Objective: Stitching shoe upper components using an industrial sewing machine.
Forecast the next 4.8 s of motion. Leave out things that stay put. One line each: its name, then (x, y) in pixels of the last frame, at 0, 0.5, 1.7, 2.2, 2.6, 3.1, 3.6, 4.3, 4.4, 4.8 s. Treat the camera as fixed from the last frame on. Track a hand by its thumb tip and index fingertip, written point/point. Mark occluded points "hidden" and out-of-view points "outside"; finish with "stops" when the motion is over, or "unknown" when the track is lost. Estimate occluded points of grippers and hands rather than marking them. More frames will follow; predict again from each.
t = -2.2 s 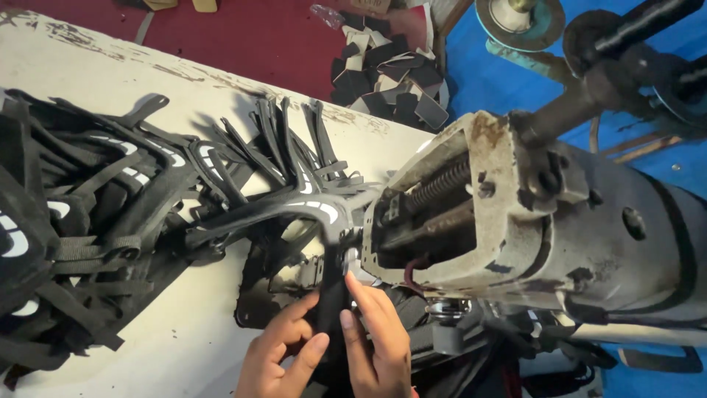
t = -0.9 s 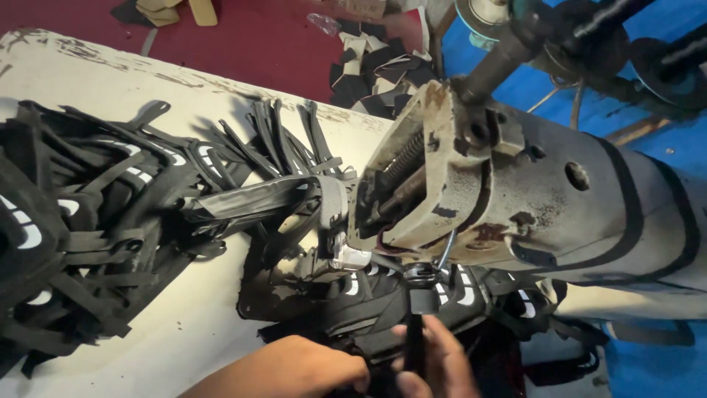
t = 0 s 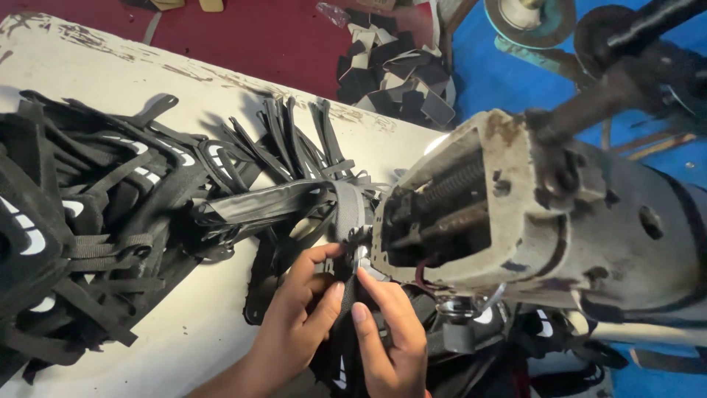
black V-shaped shoe strap with white logo: (344, 359) (336, 339) (330, 253) (333, 245) (341, 240) (337, 233) (344, 240) (339, 234) (338, 228) (324, 190)
dark metal sewing machine lever: (669, 363) (669, 363) (669, 363) (669, 363) (669, 363) (653, 361) (675, 360) (685, 359) stops
left hand: (340, 293)/(341, 255) (323, 338)/(322, 298) (346, 281)/(335, 251) (339, 272)/(337, 256) (342, 264)/(341, 247) (340, 261)/(346, 249) (342, 266)/(352, 239) (337, 304)/(336, 271) (333, 313)/(333, 295) (338, 290)/(334, 253)
right hand: (358, 311)/(362, 273) (355, 308)/(361, 271) (363, 310)/(368, 268) (374, 339)/(384, 304) unknown

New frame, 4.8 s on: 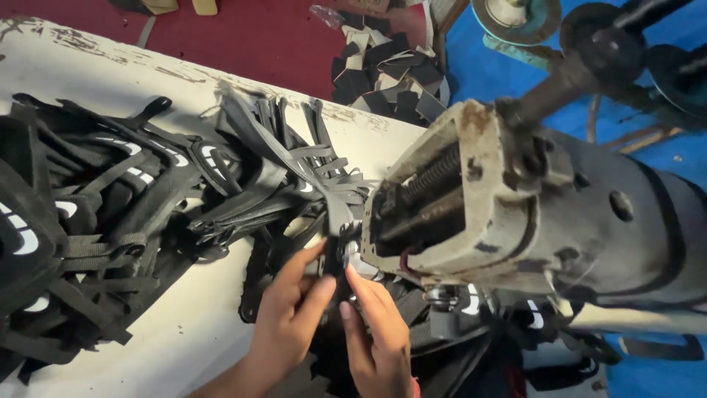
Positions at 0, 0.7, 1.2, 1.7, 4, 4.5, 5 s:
black V-shaped shoe strap with white logo: (315, 186) (270, 146) stops
black V-shaped shoe strap with white logo: hidden (428, 357) (356, 339) (332, 345) (339, 223) (331, 231) (326, 246)
dark metal sewing machine lever: (662, 349) (662, 349) (662, 349) (662, 349) hidden (676, 346) (657, 344)
left hand: (328, 283)/(325, 247) (429, 353)/(436, 322) (353, 331)/(364, 293) (333, 285)/(331, 255) (334, 249)/(343, 223) (326, 264)/(335, 239) (330, 272)/(325, 255)
right hand: (346, 305)/(349, 267) (423, 347)/(440, 329) (343, 363)/(368, 318) (345, 307)/(352, 271) unknown

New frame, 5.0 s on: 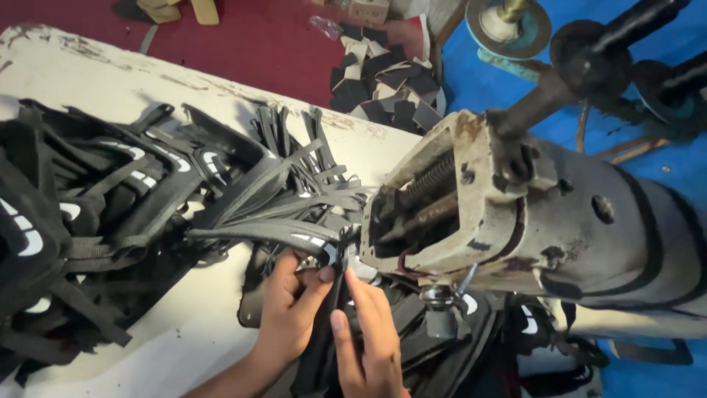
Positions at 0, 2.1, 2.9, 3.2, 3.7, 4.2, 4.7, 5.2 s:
black V-shaped shoe strap with white logo: (327, 250) (328, 177) stops
black V-shaped shoe strap with white logo: hidden (324, 351) (331, 356) (330, 357) (334, 352) (327, 350) (325, 304) (331, 234)
left hand: (329, 276)/(324, 260) (341, 365)/(357, 329) (329, 300)/(326, 263) (328, 288)/(326, 252) (327, 279)/(325, 249) (319, 323)/(311, 292) (315, 325)/(316, 270) (323, 251)/(332, 229)
right hand: (338, 317)/(353, 272) (365, 395)/(368, 371) (341, 314)/(348, 284) (341, 303)/(348, 272) (347, 309)/(353, 280) (346, 299)/(350, 261) (336, 312)/(346, 265) (345, 298)/(345, 266)

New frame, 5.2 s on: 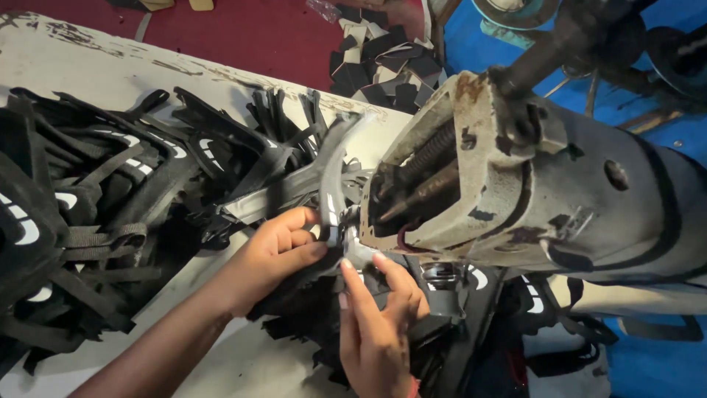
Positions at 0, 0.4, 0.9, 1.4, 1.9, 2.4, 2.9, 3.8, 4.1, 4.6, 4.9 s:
black V-shaped shoe strap with white logo: (331, 232) (322, 244) (330, 223) (327, 247) (326, 246) (324, 215) (312, 170) (309, 160) stops
black V-shaped shoe strap with white logo: hidden hidden hidden hidden hidden hidden hidden (385, 339) (330, 338) (333, 356) (321, 358)
dark metal sewing machine lever: (657, 327) (657, 327) (657, 327) (636, 341) (651, 337) stops
left hand: (323, 251)/(332, 228) (338, 272)/(328, 248) (321, 253)/(328, 220) (324, 272)/(327, 247) (335, 272)/(328, 240) (318, 320)/(314, 306) (324, 263)/(325, 230) outside (334, 331)/(341, 312) (328, 286)/(324, 251) (330, 282)/(324, 239)
right hand: (347, 298)/(346, 266) (352, 305)/(358, 265) (579, 351)/(606, 333) (584, 349)/(605, 333) (360, 330)/(377, 288) (343, 306)/(346, 266) (342, 302)/(343, 262) (391, 376)/(407, 330) (336, 360)/(353, 318) (347, 302)/(351, 271) (343, 300)/(347, 262)

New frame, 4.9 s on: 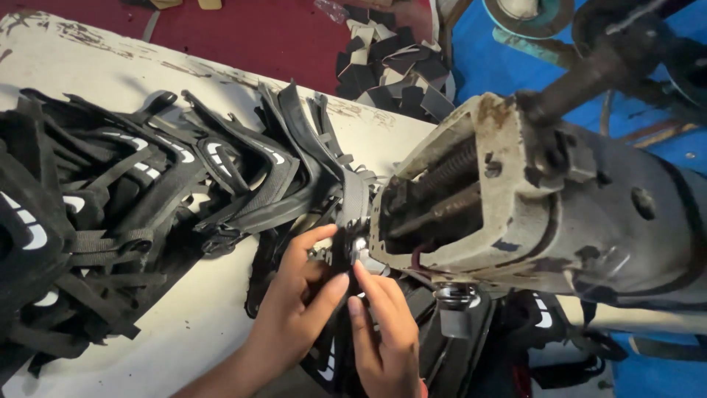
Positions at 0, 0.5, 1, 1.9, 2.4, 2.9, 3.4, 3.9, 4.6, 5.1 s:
black V-shaped shoe strap with white logo: (331, 363) (334, 316) (346, 253) (342, 228) (345, 236) (340, 235) (340, 247) (330, 211) (336, 179) (321, 176)
dark metal sewing machine lever: (669, 349) (669, 349) (669, 349) (669, 349) (653, 353) (674, 349) stops
left hand: (340, 286)/(334, 242) (318, 347)/(321, 286) (329, 267)/(335, 223) (327, 257)/(324, 229) (331, 271)/(339, 248) (332, 265)/(335, 246) (336, 292)/(329, 268) (328, 321)/(321, 282) (323, 242)/(319, 207) (317, 261)/(312, 228)

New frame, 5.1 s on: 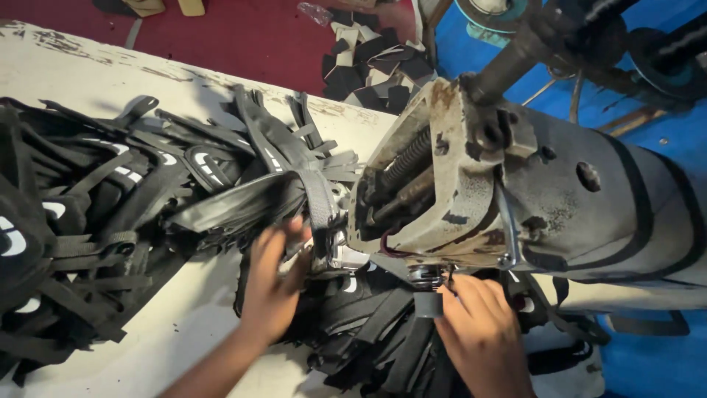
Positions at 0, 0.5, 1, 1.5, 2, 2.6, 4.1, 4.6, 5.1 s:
black V-shaped shoe strap with white logo: (425, 348) (350, 369) (329, 356) (320, 357) (320, 342) (326, 274) (329, 233) (323, 244) (321, 244)
dark metal sewing machine lever: (647, 324) (647, 324) (647, 324) (647, 324) (647, 324) (647, 324) (632, 335) (632, 336) (645, 339)
left hand: (304, 261)/(299, 229) (343, 372)/(368, 325) (324, 300)/(326, 273) (318, 268)/(318, 242) (304, 348)/(305, 300) (314, 282)/(319, 236) (327, 258)/(321, 219) (325, 268)/(326, 239) (323, 263)/(318, 235)
right hand: (444, 318)/(444, 290) (399, 380)/(408, 365) (339, 321)/(346, 282) (333, 302)/(339, 260) (334, 302)/(338, 261) (338, 300)/(340, 266) (590, 341)/(617, 336) (565, 339)/(593, 329) (392, 348)/(406, 312)

